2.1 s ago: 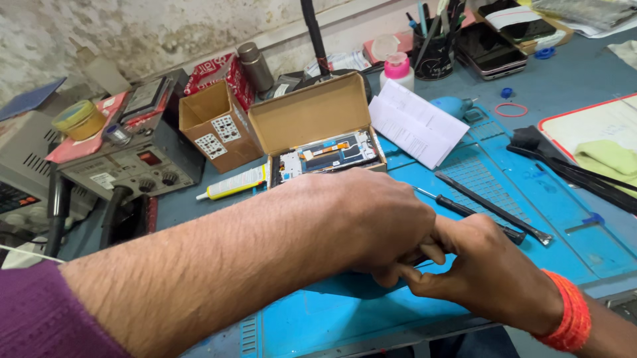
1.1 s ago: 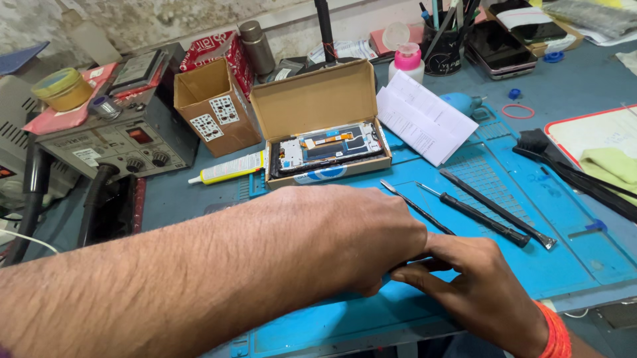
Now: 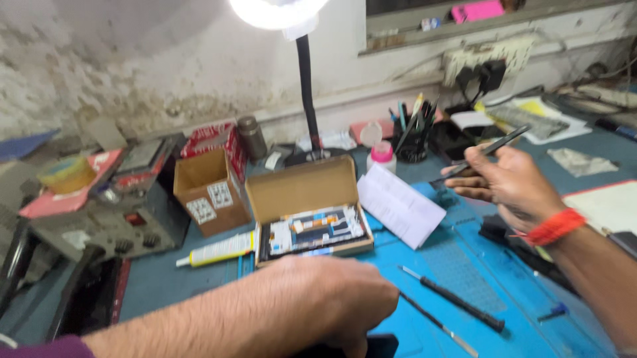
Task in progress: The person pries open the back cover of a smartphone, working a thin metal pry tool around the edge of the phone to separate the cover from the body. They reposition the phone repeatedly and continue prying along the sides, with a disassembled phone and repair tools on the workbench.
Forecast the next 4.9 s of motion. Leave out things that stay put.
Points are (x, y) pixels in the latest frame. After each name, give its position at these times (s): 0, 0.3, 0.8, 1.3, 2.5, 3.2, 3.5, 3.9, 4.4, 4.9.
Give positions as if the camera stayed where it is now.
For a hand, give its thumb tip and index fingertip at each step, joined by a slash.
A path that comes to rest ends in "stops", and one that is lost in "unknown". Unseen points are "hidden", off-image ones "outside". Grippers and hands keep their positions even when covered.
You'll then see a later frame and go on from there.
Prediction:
black smartphone: (353, 349) hidden hidden hidden outside outside outside outside outside outside
dark flat-bladed metal pry tool: (482, 156) (434, 117) (424, 125) (423, 125) (382, 268) (381, 265) (386, 264) (397, 265) (416, 267) (453, 209)
left hand: outside/(343, 334) (359, 318)/(364, 315) (339, 302)/(366, 295) (328, 309)/(328, 311) (337, 328)/(325, 330) (340, 329)/(326, 331) (341, 327)/(328, 330) (343, 326)/(332, 330) (355, 323)/(341, 320) (354, 329)/(339, 323)
right hand: (471, 151)/(462, 162) (415, 116)/(416, 119) (401, 127)/(409, 126) (399, 126)/(405, 128) (381, 268)/(384, 276) (378, 268)/(380, 272) (381, 267)/(385, 275) (387, 267)/(390, 276) (406, 271)/(408, 277) (435, 211)/(437, 217)

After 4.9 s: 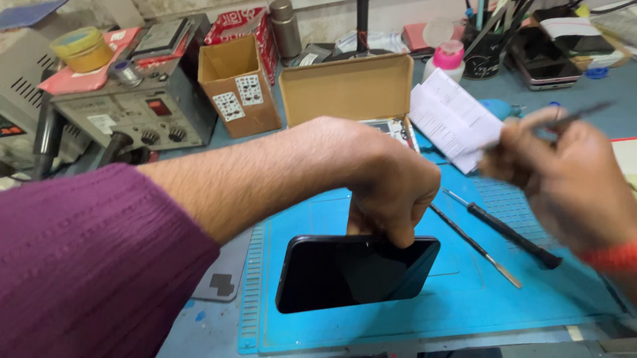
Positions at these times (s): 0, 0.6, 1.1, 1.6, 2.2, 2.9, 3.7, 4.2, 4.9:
black smartphone: (356, 272) (380, 248) (391, 243) (348, 254) (347, 275) stops
dark flat-bladed metal pry tool: (545, 124) (527, 8) (513, 20) (499, 45) (432, 178) (438, 175) (459, 183) stops
left hand: (393, 244)/(376, 236) (374, 254)/(371, 248) (372, 250)/(364, 247) (369, 249)/(363, 247) (372, 243)/(361, 241) (376, 243)/(367, 240) (380, 248)/(373, 246) stops
right hand: (513, 128)/(512, 136) (498, 7)/(504, 7) (485, 14)/(488, 19) (493, 34)/(487, 44) (419, 184)/(420, 187) (423, 183)/(425, 190) (440, 185)/(439, 196) (445, 189)/(444, 195) (443, 189)/(441, 194)

